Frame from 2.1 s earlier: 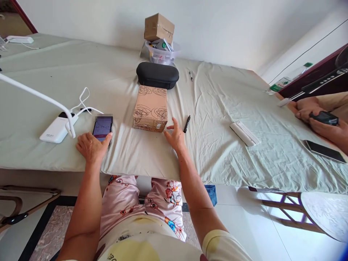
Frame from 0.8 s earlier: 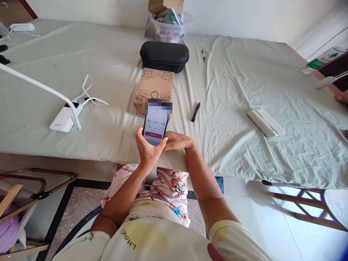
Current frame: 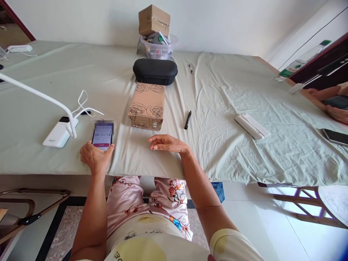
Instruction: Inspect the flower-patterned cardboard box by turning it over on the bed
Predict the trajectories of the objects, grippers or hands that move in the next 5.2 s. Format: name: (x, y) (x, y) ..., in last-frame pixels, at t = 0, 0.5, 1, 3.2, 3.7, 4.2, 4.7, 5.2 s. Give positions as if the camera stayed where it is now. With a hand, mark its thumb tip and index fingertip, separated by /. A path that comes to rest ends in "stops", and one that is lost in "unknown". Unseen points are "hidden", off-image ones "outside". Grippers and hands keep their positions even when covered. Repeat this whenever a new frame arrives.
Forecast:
flower-patterned cardboard box: (147, 106) (147, 106) (149, 104) (155, 102) (155, 102) (150, 103) (156, 107) (157, 107)
left hand: (111, 145)/(92, 141) (121, 137)/(109, 126) (135, 128)/(133, 117) (147, 127)/(139, 113) (146, 126)/(143, 113) (138, 124)/(135, 113) (143, 125)/(144, 118) (146, 124)/(144, 120)
right hand: (153, 148)/(148, 143) (174, 119)/(172, 121) (158, 126)/(157, 115) (163, 124)/(162, 124) (169, 122)/(177, 109) (164, 124)/(167, 120) (165, 122)/(168, 114) (164, 124)/(168, 116)

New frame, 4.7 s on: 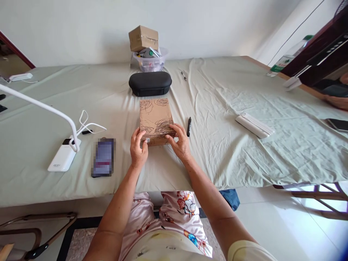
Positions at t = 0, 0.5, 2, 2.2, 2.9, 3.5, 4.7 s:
flower-patterned cardboard box: (156, 122) (156, 122) (153, 123) (154, 122) (154, 122) (150, 118) (157, 120)
left hand: (145, 139)/(145, 132) (147, 138)/(145, 134) (147, 138)/(134, 125) (146, 138)/(136, 125) (146, 137)/(138, 125) (147, 139)/(132, 126) (153, 143)/(150, 131)

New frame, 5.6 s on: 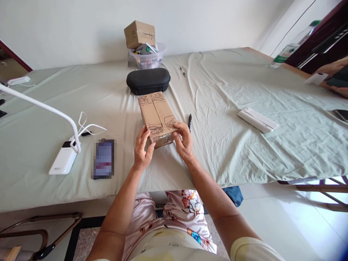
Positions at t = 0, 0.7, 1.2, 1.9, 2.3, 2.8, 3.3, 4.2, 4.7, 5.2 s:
flower-patterned cardboard box: (158, 119) (159, 119) (157, 121) (147, 119) (148, 121) stops
left hand: (153, 143)/(148, 130) (154, 142)/(145, 128) (159, 142)/(139, 127) (147, 137)/(131, 126) (147, 138)/(132, 127) stops
right hand: (174, 132)/(173, 125) (172, 133)/(173, 126) (173, 132)/(176, 125) (167, 134)/(168, 132) (163, 140)/(165, 128) stops

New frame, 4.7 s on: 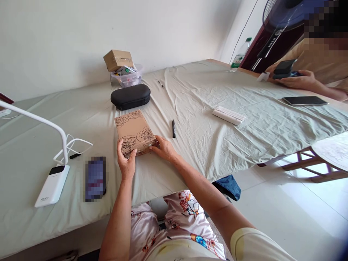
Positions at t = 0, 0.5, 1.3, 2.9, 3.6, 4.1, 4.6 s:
right hand: (149, 147)/(150, 137) (150, 147)/(150, 137) (166, 127)/(170, 123) (158, 133)/(158, 133) (144, 151)/(150, 140) (146, 149)/(150, 140) (149, 145)/(150, 141)

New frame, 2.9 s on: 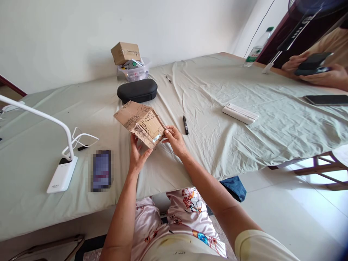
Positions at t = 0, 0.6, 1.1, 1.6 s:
right hand: (164, 129)/(164, 129) (150, 147)/(156, 136) (151, 145)/(155, 137) (154, 141)/(155, 137)

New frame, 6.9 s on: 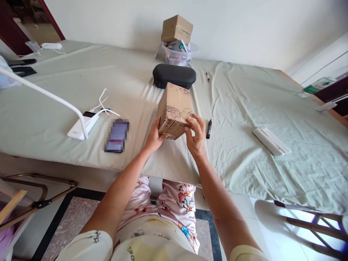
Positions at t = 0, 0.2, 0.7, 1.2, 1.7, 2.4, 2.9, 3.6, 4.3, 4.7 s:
flower-patterned cardboard box: (175, 111) (178, 110) (174, 114) (173, 114) (177, 112) (175, 111) (172, 112) (174, 110) (170, 109) (168, 113)
right hand: (186, 127)/(186, 119) (195, 127)/(195, 121) (177, 134)/(186, 129) (175, 134)/(184, 130) (191, 128)/(193, 123) (195, 128)/(192, 125) (179, 133)/(182, 130) (187, 131)/(193, 120) (185, 131)/(187, 127) (180, 133)/(181, 134)

